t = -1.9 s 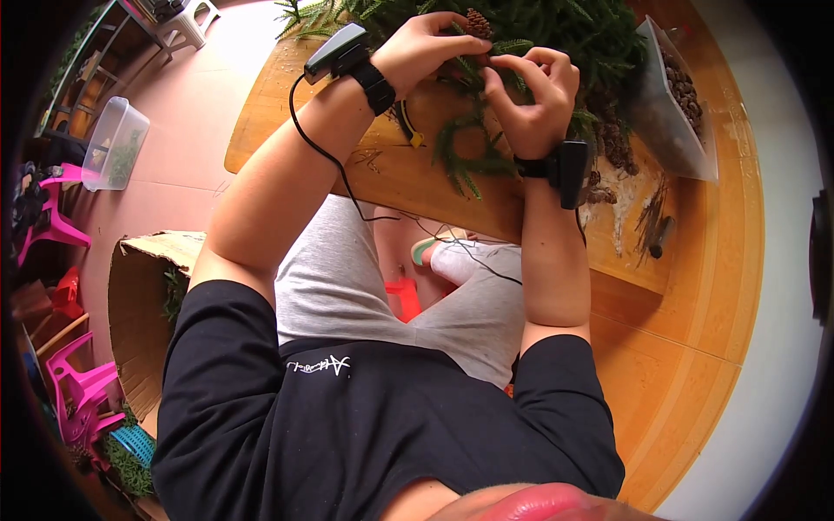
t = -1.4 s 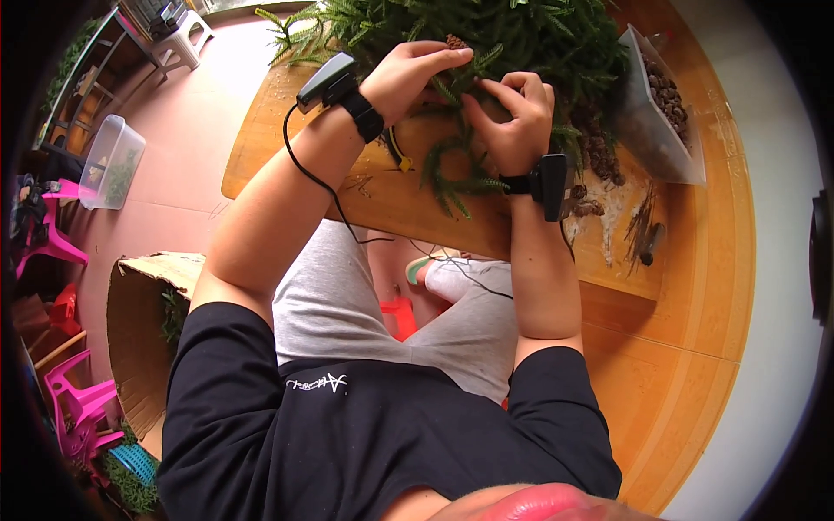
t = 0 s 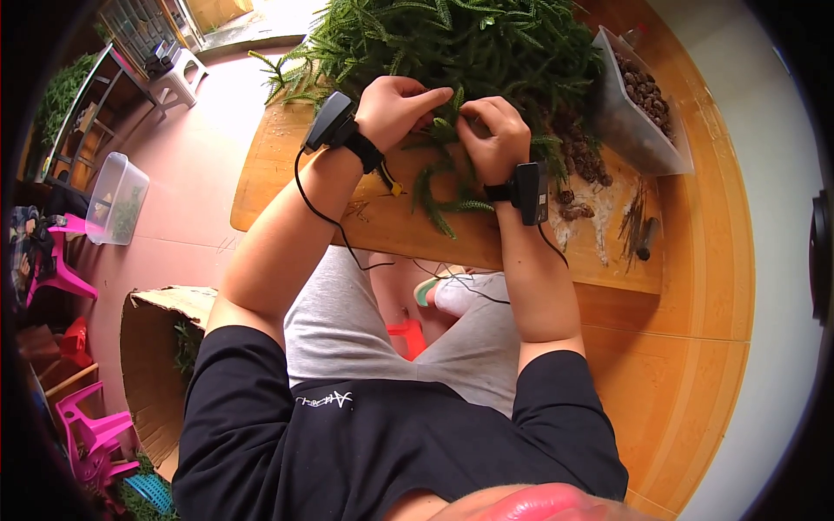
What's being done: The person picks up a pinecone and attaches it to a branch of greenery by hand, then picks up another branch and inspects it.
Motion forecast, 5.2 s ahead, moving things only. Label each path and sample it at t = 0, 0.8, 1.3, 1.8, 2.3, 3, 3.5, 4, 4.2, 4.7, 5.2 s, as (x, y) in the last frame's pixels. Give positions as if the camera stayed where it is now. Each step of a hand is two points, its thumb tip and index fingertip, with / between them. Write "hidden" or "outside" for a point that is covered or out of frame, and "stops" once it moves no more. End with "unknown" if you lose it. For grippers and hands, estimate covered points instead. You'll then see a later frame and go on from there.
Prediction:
small brown pinecone: (425, 119) (439, 89) (435, 86) (438, 93) (436, 94) (445, 89) (444, 89) (439, 93) (434, 92) hidden hidden
left hand: (450, 95)/(433, 110) (453, 110)/(454, 75) (447, 107)/(452, 79) (442, 115)/(452, 81) (460, 116)/(445, 74) (447, 108)/(459, 75) (448, 116)/(454, 82) (448, 111)/(452, 84) (446, 105)/(449, 85) (449, 99)/(449, 86) (451, 98)/(446, 84)

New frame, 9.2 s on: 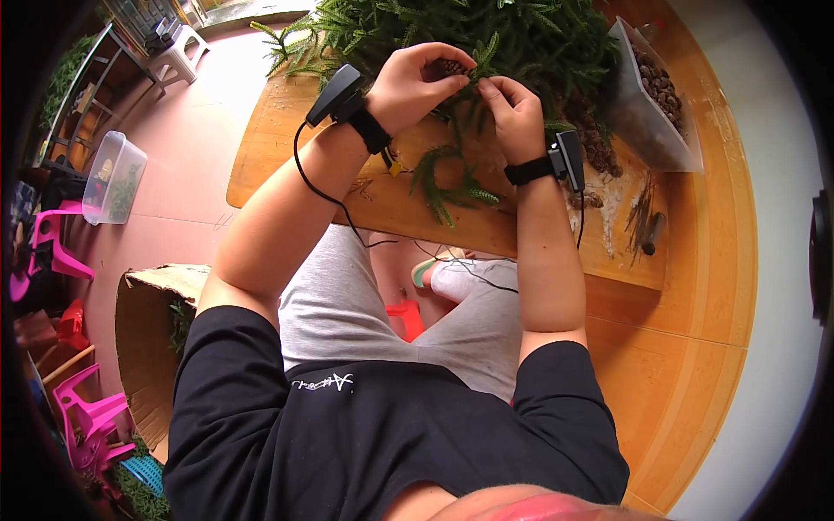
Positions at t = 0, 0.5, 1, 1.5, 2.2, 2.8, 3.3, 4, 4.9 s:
small brown pinecone: (448, 68) (435, 61) (438, 62) (440, 63) (434, 56) (440, 60) (445, 60) (438, 58) (434, 58)
left hand: (465, 79)/(471, 63) (452, 66)/(457, 59) (456, 69)/(459, 59) (455, 67)/(461, 56) (451, 62)/(456, 49) (456, 66)/(461, 55) (462, 70)/(467, 54) (455, 63)/(459, 52) (456, 64)/(459, 53)
right hand: (480, 86)/(477, 86) (471, 92)/(472, 74) (472, 87)/(475, 80) (477, 83)/(479, 79) (483, 83)/(487, 68) (478, 84)/(479, 74) stops

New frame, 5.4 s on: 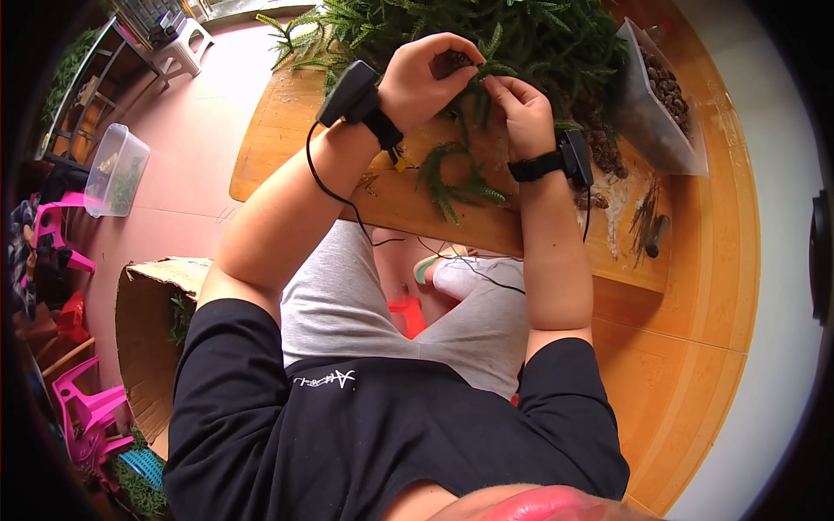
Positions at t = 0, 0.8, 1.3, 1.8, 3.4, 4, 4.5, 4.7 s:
small brown pinecone: (456, 60) (446, 54) (462, 65) (450, 54) (436, 52) (444, 48) (438, 56) (436, 55)
left hand: (475, 69)/(479, 57) (464, 59)/(469, 53) (477, 76)/(483, 65) (469, 64)/(474, 55) (460, 58)/(464, 47) (464, 56)/(466, 44) (460, 60)/(464, 54) (458, 61)/(461, 55)

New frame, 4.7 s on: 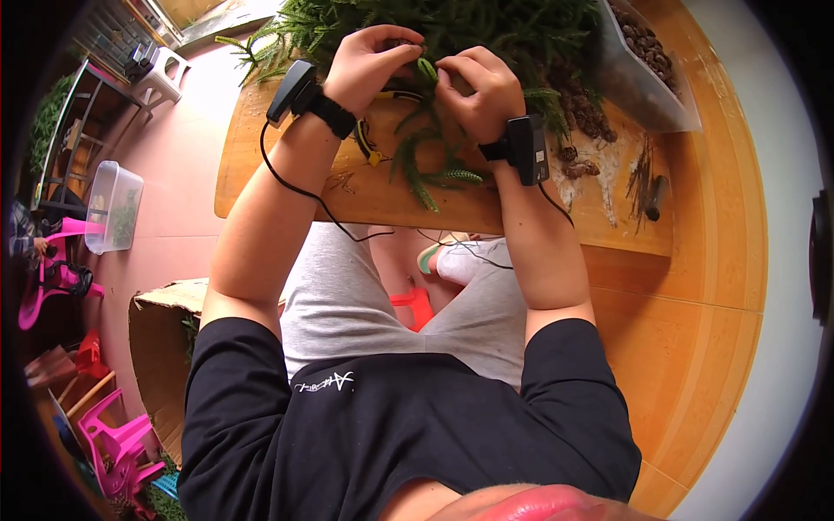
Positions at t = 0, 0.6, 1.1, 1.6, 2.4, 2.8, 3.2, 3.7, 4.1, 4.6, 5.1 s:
small brown pinecone: (396, 44) (396, 44) (405, 41) (400, 40) (406, 52) (403, 54) (405, 51) (404, 54) (403, 60) (398, 58) (395, 61)
green fir branch: (433, 121) (432, 121) (434, 121) (432, 119) (436, 116) (439, 117) (437, 113) (425, 117) (423, 121) stops
left hand: (418, 46)/(422, 40) (417, 48)/(421, 41) (421, 45)/(426, 33) (423, 44)/(426, 34) (432, 54)/(428, 38) (431, 61)/(424, 47) (429, 61)/(425, 40) (424, 61)/(419, 37) (422, 65)/(414, 41) stops

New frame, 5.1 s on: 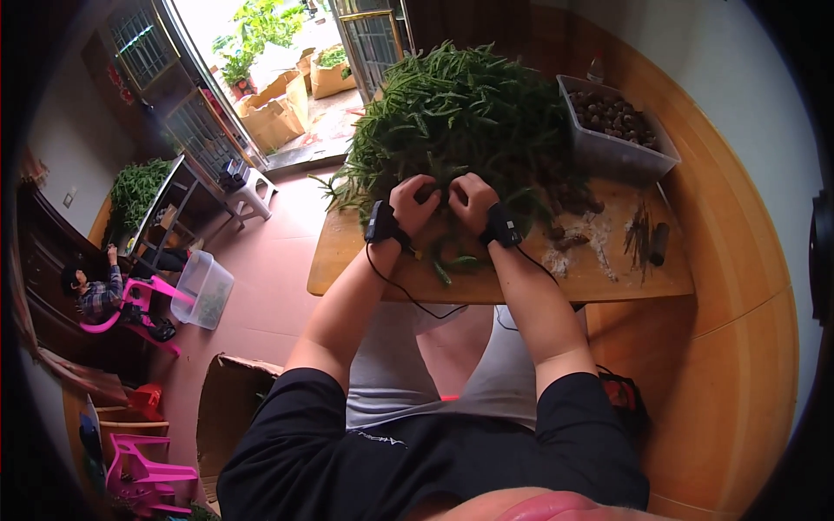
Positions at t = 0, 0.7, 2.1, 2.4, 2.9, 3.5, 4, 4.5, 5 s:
left hand: (439, 192)/(433, 181) (446, 184)/(445, 179) (447, 183)/(444, 171) (449, 186)/(447, 174) (449, 186)/(446, 174) (447, 180)/(444, 169) (447, 176)/(447, 177) stops
right hand: (453, 192)/(455, 187) (457, 184)/(458, 176) (460, 175)/(463, 170) (460, 175)/(465, 171) (459, 175)/(463, 174) (458, 177)/(463, 180) (452, 189)/(458, 183) stops

